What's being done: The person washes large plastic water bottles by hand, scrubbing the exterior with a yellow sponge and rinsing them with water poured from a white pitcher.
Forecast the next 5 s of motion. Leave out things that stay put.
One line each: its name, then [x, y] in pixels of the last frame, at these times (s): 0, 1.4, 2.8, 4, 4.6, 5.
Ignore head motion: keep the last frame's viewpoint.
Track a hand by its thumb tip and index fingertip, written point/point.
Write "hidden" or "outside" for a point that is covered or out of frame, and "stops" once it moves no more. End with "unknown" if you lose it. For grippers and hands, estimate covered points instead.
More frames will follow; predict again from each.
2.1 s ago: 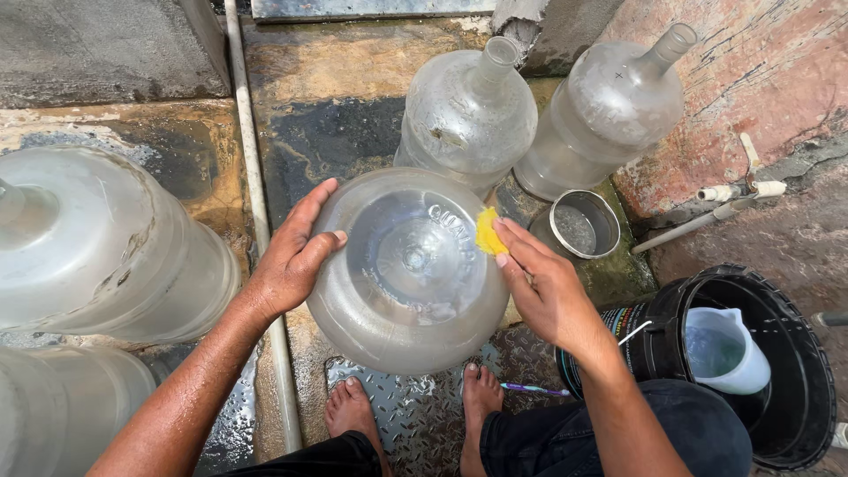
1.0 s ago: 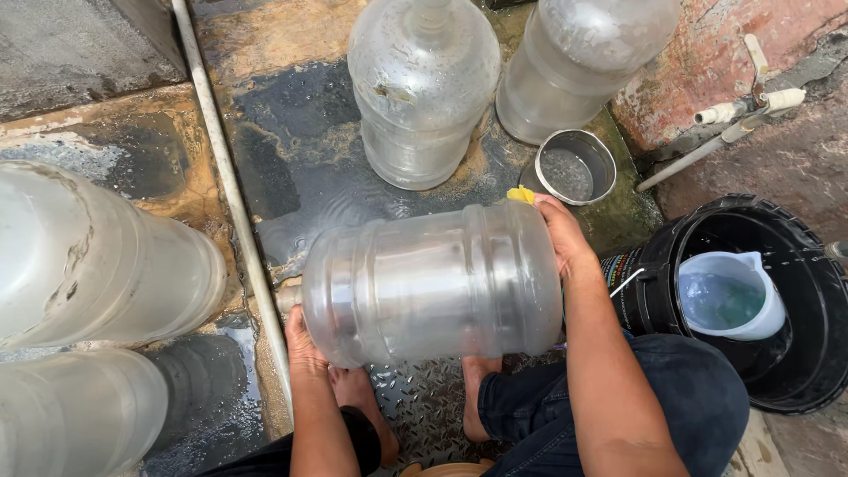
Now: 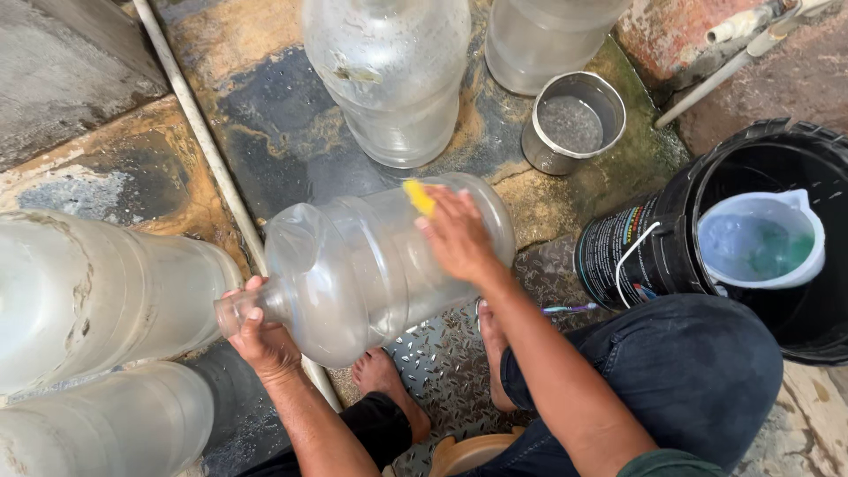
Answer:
yellow sponge: [420, 197] [452, 231] [450, 236] [396, 213] [396, 251] [380, 241]
left hand: [258, 313]/[234, 290] [429, 255]/[392, 207] [448, 290]/[437, 234] [447, 269]/[387, 182] [435, 269]/[356, 168] [419, 255]/[332, 174]
right hand: [419, 218]/[425, 188] [458, 240]/[460, 211] [483, 264]/[453, 260] [421, 254]/[388, 230] [418, 250]/[384, 248] [410, 247]/[378, 223]

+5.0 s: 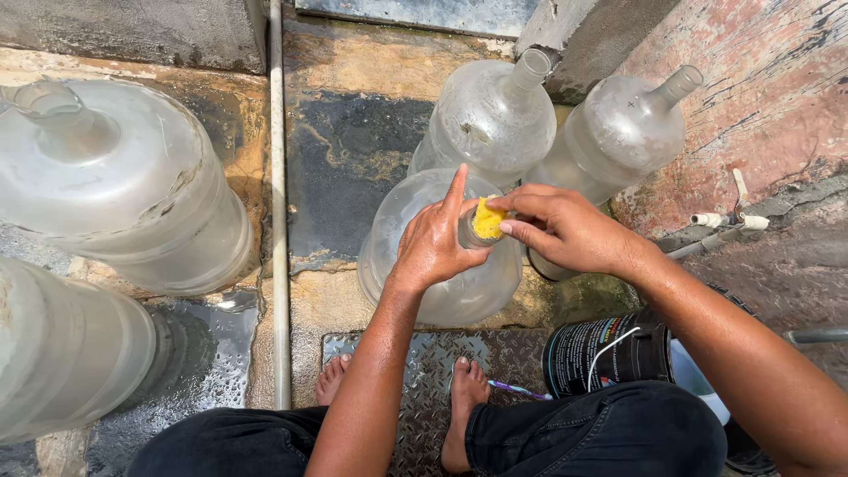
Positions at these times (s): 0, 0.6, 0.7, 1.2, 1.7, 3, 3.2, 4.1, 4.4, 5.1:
large clear plastic water bottle: [443, 246] [439, 247] [437, 252] [470, 258] [491, 265] [490, 242] [502, 246] [485, 242] [488, 248] [488, 248]
yellow sponge: [488, 219] [500, 243] [492, 263] [598, 214] [549, 223] hidden hidden hidden [458, 203] [514, 274]
white plastic pitcher: [697, 380] [697, 380] [697, 380] [697, 380] [697, 380] [731, 321] [733, 249] [699, 181] [723, 359] [705, 376]
left hand: [488, 251]/[460, 161] [488, 246]/[443, 165] [488, 244]/[448, 166] [513, 239]/[479, 177] [549, 228]/[569, 197] [547, 227]/[535, 192] [571, 230]/[554, 190] [545, 220]/[527, 183] [474, 193]/[466, 171] [517, 276]/[496, 236]
right hand: [511, 230]/[491, 206] [500, 230]/[504, 252] [496, 247]/[492, 267] [612, 217]/[600, 216] [635, 255]/[647, 223] [777, 344]/[767, 311] [796, 270]/[789, 229] [759, 203]/[752, 151] [757, 344]/[770, 322] [521, 323]/[530, 285]

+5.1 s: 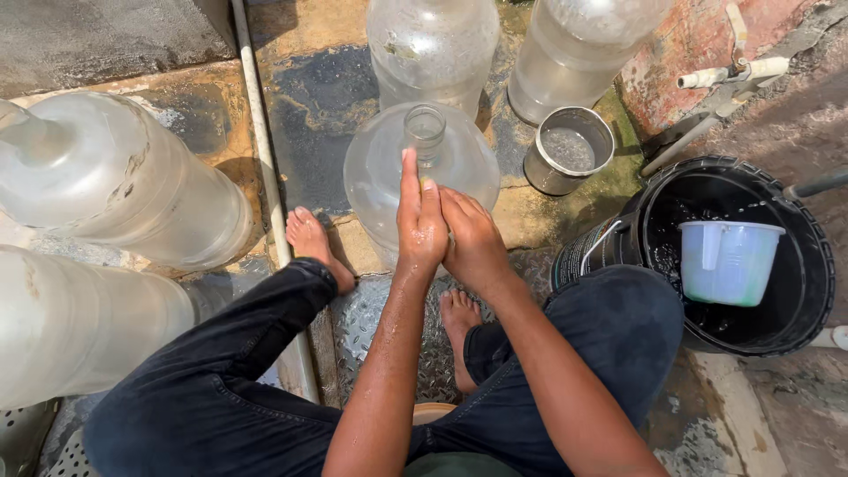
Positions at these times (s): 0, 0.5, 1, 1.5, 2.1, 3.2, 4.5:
large clear plastic water bottle: [421, 179] [417, 205] [400, 188] [389, 209] [396, 217] [420, 199] [488, 113]
yellow sponge: [427, 183] [477, 200] [471, 164] [427, 159] [505, 171] [514, 197] [690, 19]
left hand: [431, 184]/[410, 152] [461, 142]/[418, 115] [371, 174]/[328, 157] [285, 202]/[269, 188] [282, 189]/[268, 195] [325, 161]/[288, 149] [343, 239]/[345, 207]
right hand: [441, 228]/[435, 188] [478, 210]/[482, 184] [483, 174]/[474, 158] [425, 178]/[425, 152] [508, 173]/[512, 167] [508, 202]/[521, 186] [708, 9]/[687, 27]

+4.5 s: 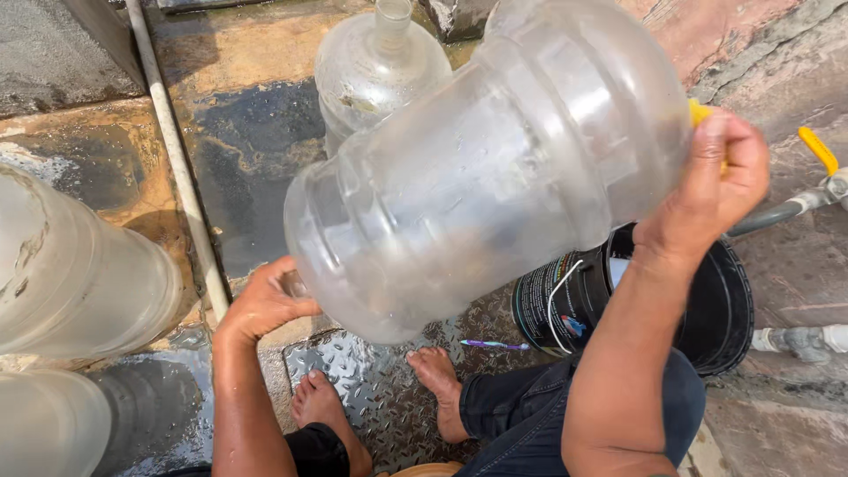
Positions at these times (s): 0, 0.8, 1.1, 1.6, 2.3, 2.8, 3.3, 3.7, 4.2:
large clear plastic water bottle: [484, 172] [457, 109] [389, 118] [477, 185] [387, 248] [376, 248] [379, 241] [376, 260] [396, 262]
yellow sponge: [704, 122] hidden hidden hidden [514, 227] [353, 256] [353, 225] [441, 196] [408, 214]
left hand: [325, 304]/[322, 265] [433, 279]/[424, 254] [425, 263]/[416, 240] [381, 269]/[374, 249] [297, 297]/[292, 296] [282, 248]/[263, 229] [326, 251]/[314, 235] [320, 269]/[294, 257] [336, 307]/[306, 296]
right hand: [724, 118]/[698, 127] [417, 260]/[411, 259] [405, 271]/[400, 269] [465, 256]/[465, 239] [519, 226]/[523, 211] [361, 283]/[355, 252] [347, 259]/[353, 224] [436, 211]/[444, 190] [407, 228]/[412, 208]

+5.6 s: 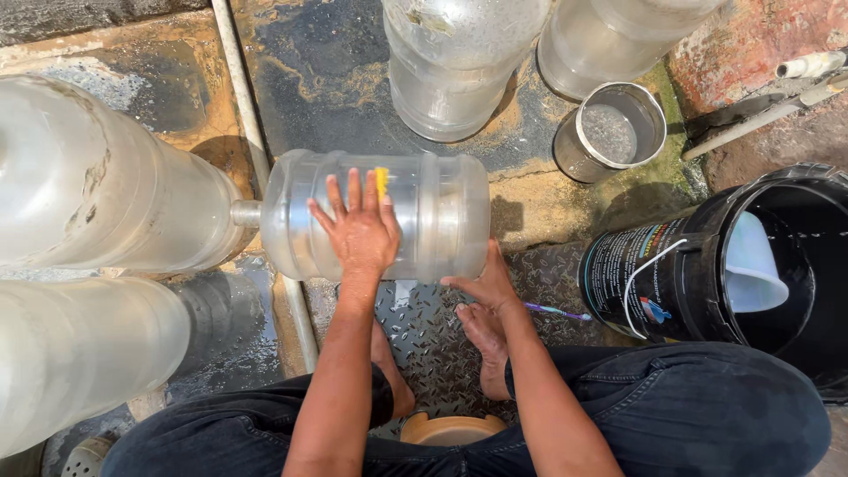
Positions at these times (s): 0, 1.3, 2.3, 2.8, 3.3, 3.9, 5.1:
large clear plastic water bottle: [374, 216] [408, 201] [415, 209] [411, 205] [395, 202] [395, 232] [424, 221]
yellow sponge: [380, 183] [346, 170] [353, 170] [365, 169] [488, 165] [365, 180] [416, 200]
left hand: [385, 199]/[369, 171] [349, 179]/[340, 168] [355, 181]/[346, 176] [370, 180]/[361, 169] [480, 175]/[479, 168] [374, 187]/[362, 170] [396, 191]/[413, 186]
right hand: [443, 280]/[468, 241] [468, 278]/[519, 223] [485, 257]/[509, 228] [475, 258]/[509, 220] [461, 279]/[501, 239] [468, 252]/[510, 204] [430, 205]/[437, 178]

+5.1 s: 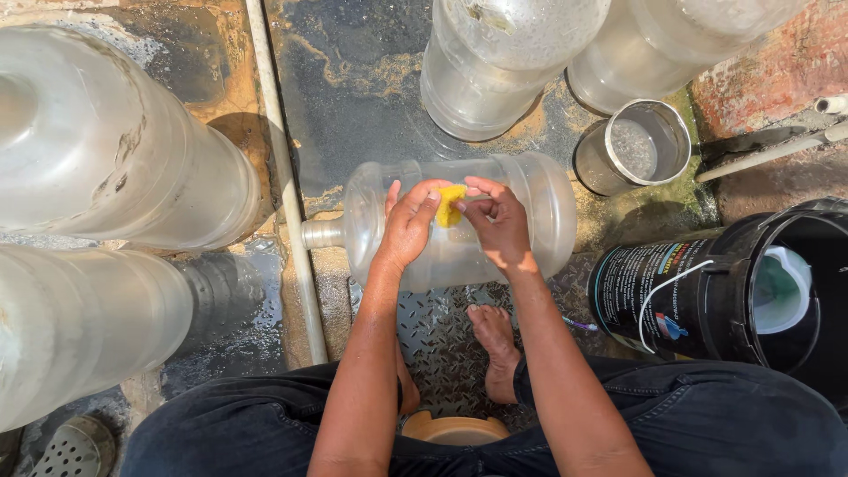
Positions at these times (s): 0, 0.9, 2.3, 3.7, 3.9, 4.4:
large clear plastic water bottle: [453, 223] [453, 223] [453, 223] [457, 250] [461, 241] [459, 215]
yellow sponge: [449, 204] [450, 209] [470, 212] hidden [512, 188] hidden
left hand: [434, 193]/[448, 190] [431, 192]/[430, 186] [446, 237]/[450, 208] [391, 275]/[345, 268] [404, 303]/[362, 300] [410, 183]/[392, 156]
right hand: [462, 210]/[471, 184] [474, 201]/[469, 202] [490, 227]/[501, 205] [413, 277]/[420, 231] [499, 209]/[516, 175] [468, 220]/[492, 179]

